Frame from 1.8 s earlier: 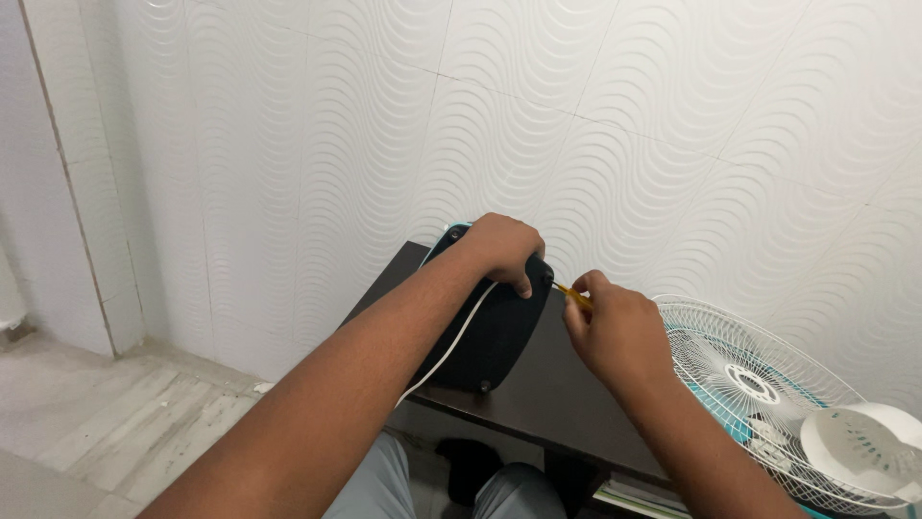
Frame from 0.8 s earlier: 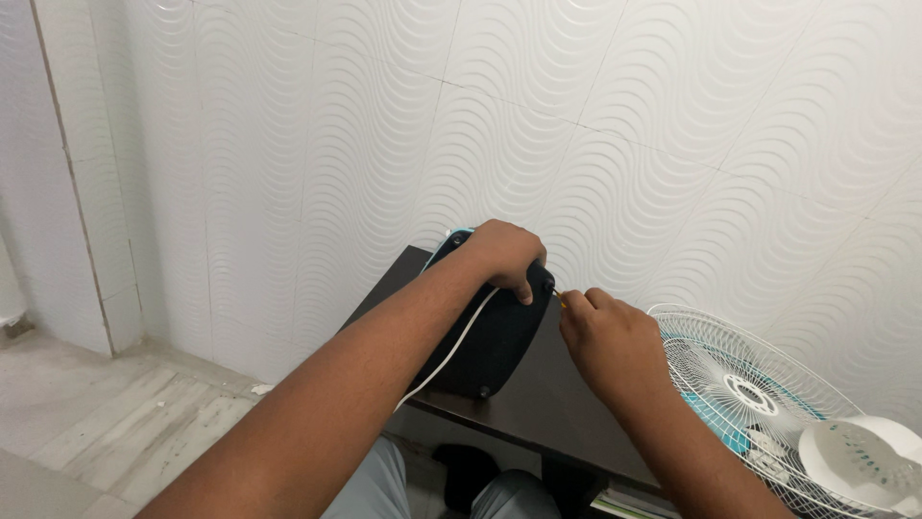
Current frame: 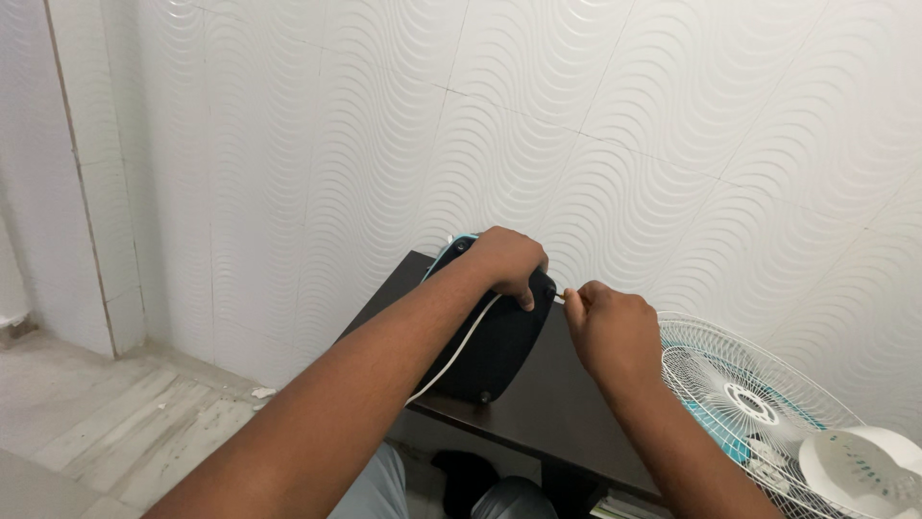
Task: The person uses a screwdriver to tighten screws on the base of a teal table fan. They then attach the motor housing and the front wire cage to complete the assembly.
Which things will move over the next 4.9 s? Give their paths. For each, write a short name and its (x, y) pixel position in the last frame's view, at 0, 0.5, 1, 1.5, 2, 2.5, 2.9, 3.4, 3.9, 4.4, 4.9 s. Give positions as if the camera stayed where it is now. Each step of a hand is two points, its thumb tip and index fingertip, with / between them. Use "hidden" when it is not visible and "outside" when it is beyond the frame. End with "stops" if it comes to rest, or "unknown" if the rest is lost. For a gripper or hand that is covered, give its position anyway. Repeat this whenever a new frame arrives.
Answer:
teal and black table fan body with cord: (487, 332) (487, 330) (487, 330) (486, 332) (487, 330) (485, 328) (480, 326) (478, 318) (469, 307) (474, 308) (480, 307)
yellow-handled screwdriver: (565, 298) (573, 307) (560, 303) (569, 299) (562, 294) (559, 298) (562, 301) (524, 403) (512, 428) stops
left hand: (526, 311)/(532, 278) (525, 310)/(529, 279) (525, 309)/(531, 277) (524, 311)/(529, 278) (524, 308)/(529, 275) (522, 308)/(529, 273) (517, 304)/(525, 271) (529, 306)/(537, 256) (492, 281)/(463, 218) (438, 316)/(425, 315) (433, 321)/(431, 315)
right hand: (566, 291)/(580, 299) (565, 317)/(581, 301) (554, 312)/(573, 319) (568, 308)/(583, 299) (567, 293)/(578, 300) (559, 303)/(577, 311) (557, 294)/(570, 302) (528, 411)/(528, 407) (505, 429)/(509, 413) stops

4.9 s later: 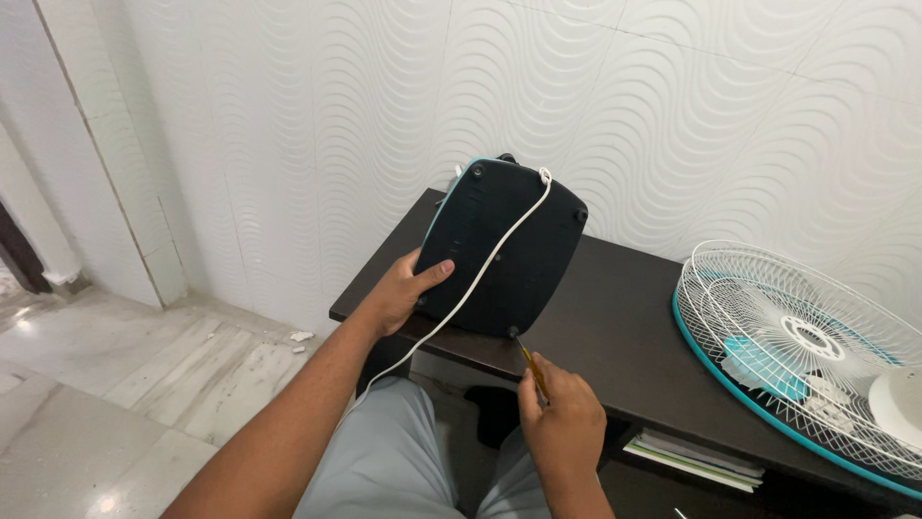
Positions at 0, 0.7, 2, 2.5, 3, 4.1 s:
yellow-handled screwdriver: (533, 371) (531, 363) (528, 346) (534, 347) (540, 350) (544, 352)
left hand: (451, 264)/(451, 260) (453, 263)/(453, 265) (460, 268)/(458, 277) (462, 269)/(461, 274) (461, 270)/(460, 274) (464, 269)/(458, 281)
right hand: (528, 373)/(536, 358) (527, 374)/(536, 356) (533, 343)/(543, 371) (532, 351)/(545, 359) (538, 361)/(552, 355) (539, 360)/(555, 346)

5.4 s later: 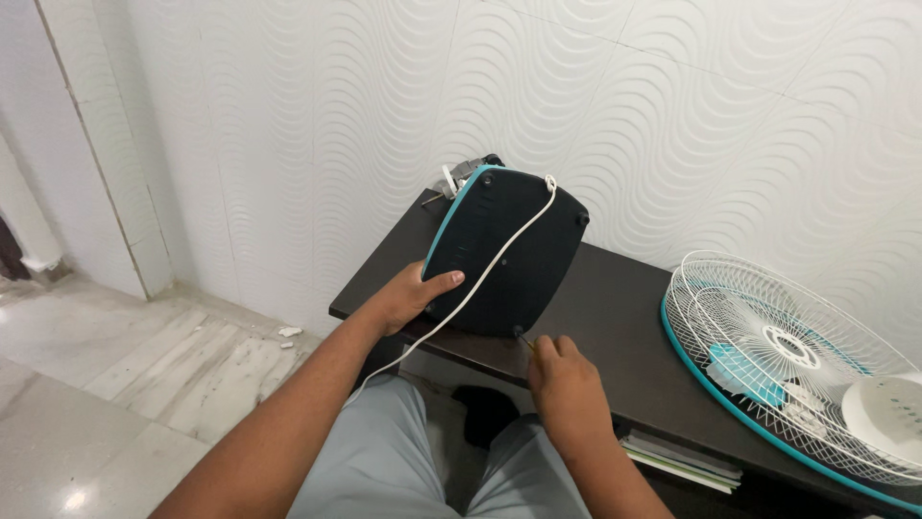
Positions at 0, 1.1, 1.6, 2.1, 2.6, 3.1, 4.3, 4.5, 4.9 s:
right hand: (531, 359)/(540, 352) (538, 350)/(536, 364) (533, 349)/(527, 356) (522, 354)/(532, 351) (537, 342)/(523, 347) (534, 353)/(540, 340) (525, 363)/(533, 361) (531, 349)/(522, 353) (531, 351)/(533, 355)

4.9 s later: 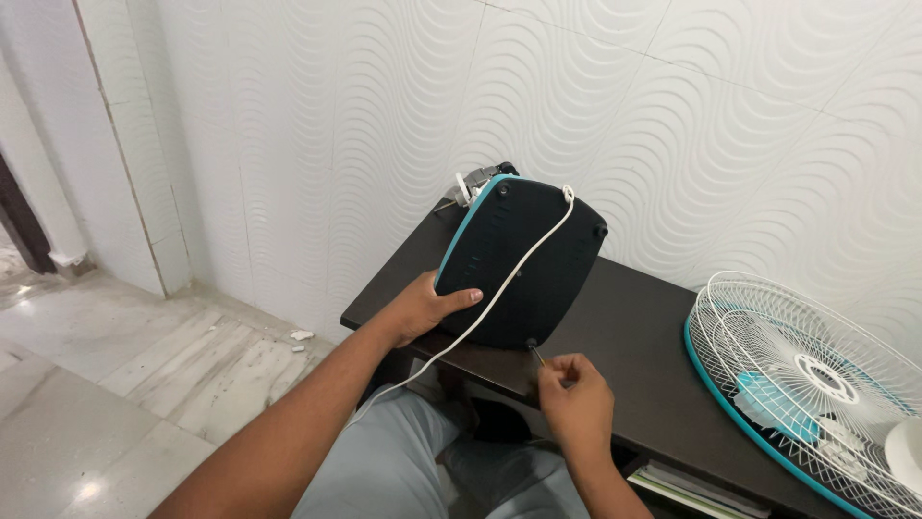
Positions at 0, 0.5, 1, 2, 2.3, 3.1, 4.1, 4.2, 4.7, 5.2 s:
teal and black table fan body with cord: (519, 262) (515, 265) (518, 271) (492, 277) (505, 283) (504, 299) (517, 314) stops
yellow-handled screwdriver: (543, 365) (537, 368) (542, 376) (663, 367) (659, 388) (642, 404) (637, 347) (637, 344) (641, 337) (631, 320)
left hand: (481, 296)/(472, 282) (478, 300)/(473, 291) (477, 304)/(473, 287) (428, 254)/(429, 282) (454, 240)/(444, 263) (482, 260)/(462, 212) (594, 301)/(600, 279) (598, 301)/(602, 276) stops
right hand: (547, 366)/(548, 370) (542, 367)/(544, 372) (533, 370)/(539, 391) (639, 345)/(634, 355) (639, 371)/(634, 380) (608, 378)/(643, 398) (632, 347)/(645, 341) (631, 349)/(643, 337) (635, 346)/(645, 321) (636, 350)/(637, 320)

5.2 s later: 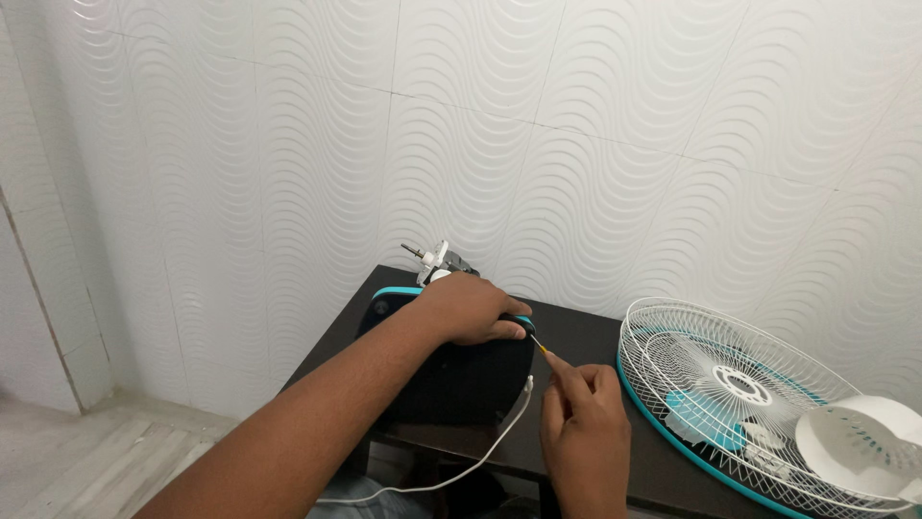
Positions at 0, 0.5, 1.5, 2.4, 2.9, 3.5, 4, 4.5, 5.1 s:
teal and black table fan body with cord: (449, 360) (454, 362) (456, 361) (458, 361) (456, 362) (463, 358) (485, 357) (495, 350) (520, 356)
yellow-handled screwdriver: (546, 353) (543, 353) (544, 355) (556, 359) (540, 350) (573, 362) (590, 430) (593, 412) (503, 393)
left hand: (522, 339)/(524, 312) (524, 340)/(530, 316) (526, 339)/(529, 312) (529, 335)/(531, 310) (516, 350)/(528, 311) (521, 346)/(532, 308) (526, 336)/(541, 298) (482, 309)/(498, 292) (513, 321)/(524, 299)
right hand: (554, 382)/(552, 352) (540, 368)/(552, 375) (538, 359)/(551, 364) (558, 368)/(574, 363) (539, 359)/(549, 371) (582, 367)/(587, 356) (568, 423)/(585, 405) (588, 410)/(612, 408) (492, 388)/(506, 372)

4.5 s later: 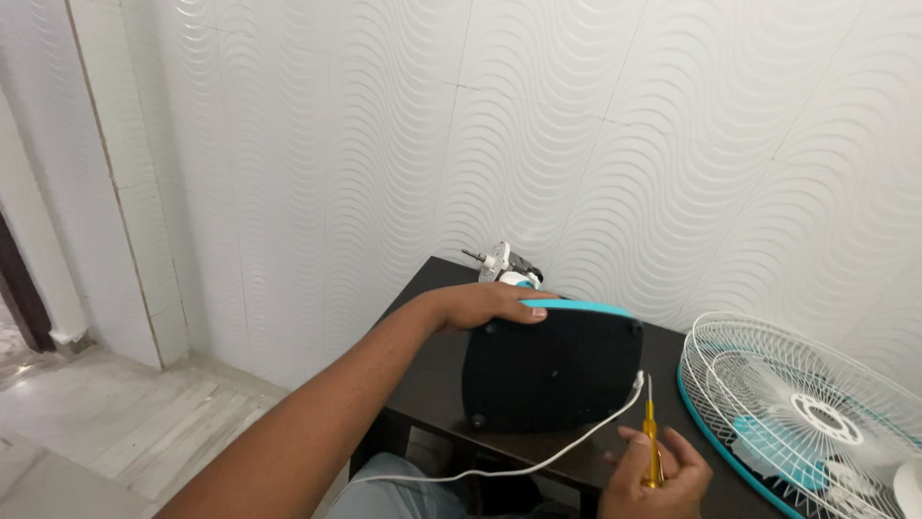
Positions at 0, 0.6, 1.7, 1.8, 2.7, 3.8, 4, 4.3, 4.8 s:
teal and black table fan body with cord: (552, 360) (578, 369) (577, 367) (579, 368) (577, 367) (577, 349) stops
yellow-handled screwdriver: (651, 437) (562, 407) (563, 401) (564, 402) (558, 399) (562, 377) (551, 366) (561, 379) (562, 376)
left hand: (543, 318)/(558, 301) (575, 334)/(584, 311) stops
right hand: (646, 434)/(673, 435) (551, 400)/(567, 385) (551, 397)/(563, 384) (551, 395)/(564, 385) (548, 403)/(559, 386) (552, 376)/(567, 381) (560, 368)/(576, 385) (556, 390)/(570, 374) (556, 377)/(567, 390)

